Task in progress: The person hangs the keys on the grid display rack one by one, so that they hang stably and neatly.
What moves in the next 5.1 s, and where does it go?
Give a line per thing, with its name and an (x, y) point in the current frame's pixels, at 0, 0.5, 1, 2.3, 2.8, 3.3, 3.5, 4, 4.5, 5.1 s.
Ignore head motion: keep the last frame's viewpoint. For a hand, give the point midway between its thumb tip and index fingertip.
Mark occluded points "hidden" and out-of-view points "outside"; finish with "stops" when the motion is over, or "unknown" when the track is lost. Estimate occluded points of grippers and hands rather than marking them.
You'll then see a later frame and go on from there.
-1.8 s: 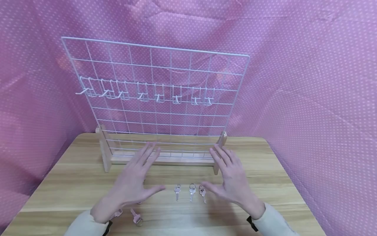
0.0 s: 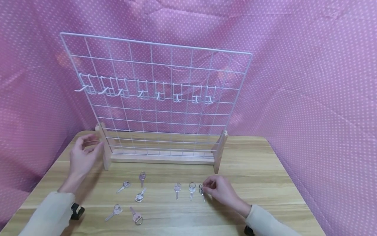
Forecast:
silver key with ring: (202, 192) (202, 192) (204, 189) (211, 117) (212, 112) (209, 111) (209, 110) stops
right hand: (200, 188) (200, 188) (204, 185) (211, 114) (212, 104) (211, 104) (210, 104) (206, 135) (197, 167) (191, 184)

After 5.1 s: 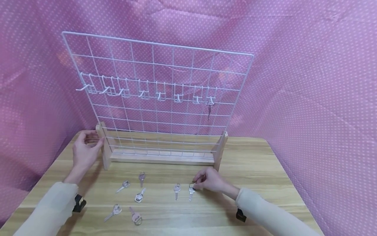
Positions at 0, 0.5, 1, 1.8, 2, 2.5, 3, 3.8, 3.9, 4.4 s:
silver key with ring: (191, 191) (192, 191) (192, 192) (196, 174) (196, 163) (196, 143) (196, 122) (195, 112) stops
right hand: (191, 185) (189, 186) (191, 185) (196, 171) (197, 161) (197, 138) (198, 114) (198, 107) (198, 107) (191, 135)

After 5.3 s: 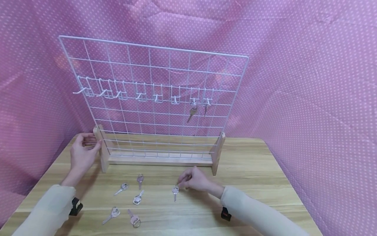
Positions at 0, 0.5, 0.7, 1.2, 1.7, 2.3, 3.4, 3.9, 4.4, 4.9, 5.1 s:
silver key with ring: (176, 192) (175, 192) (175, 193) (176, 195) (181, 182) (180, 157) (174, 116) (174, 111) stops
right hand: (176, 184) (173, 188) (173, 189) (175, 188) (179, 178) (179, 150) (176, 109) (176, 104) (180, 108) (202, 129) (215, 134)

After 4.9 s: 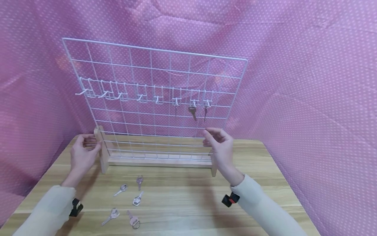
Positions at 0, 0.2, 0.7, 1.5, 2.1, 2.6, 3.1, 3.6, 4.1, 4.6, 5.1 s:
silver key with ring: (122, 189) (122, 189) (122, 189) (122, 189) (122, 189) (123, 188) (125, 188) (126, 188) (122, 180) (128, 155) (146, 133)
left hand: (96, 139) (96, 139) (96, 139) (104, 165) (120, 185) (122, 188) (124, 187) (124, 185) (120, 175) (125, 149) (142, 125)
right hand: (202, 131) (214, 135) (220, 139) (218, 142) stops

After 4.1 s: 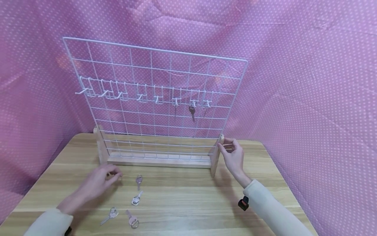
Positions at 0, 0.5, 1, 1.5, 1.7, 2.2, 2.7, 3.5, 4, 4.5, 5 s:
silver key with ring: (121, 180) (127, 155) (146, 133) (155, 112) (153, 111) (156, 110) stops
left hand: (119, 174) (125, 148) (142, 124) (150, 104) (149, 101) (150, 101) (152, 102) (142, 133) (136, 162) (137, 176) (139, 178)

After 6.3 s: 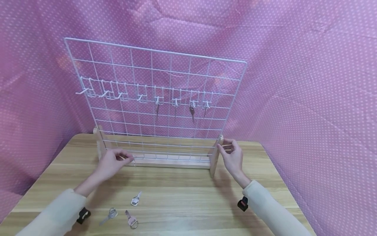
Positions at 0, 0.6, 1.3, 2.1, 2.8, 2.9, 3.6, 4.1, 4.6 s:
silver key with ring: (135, 163) (134, 136) (137, 112) (140, 110) stops
left hand: (131, 158) (131, 130) (134, 106) (135, 102) (137, 152) (137, 159) (135, 194) (136, 200) (135, 201)

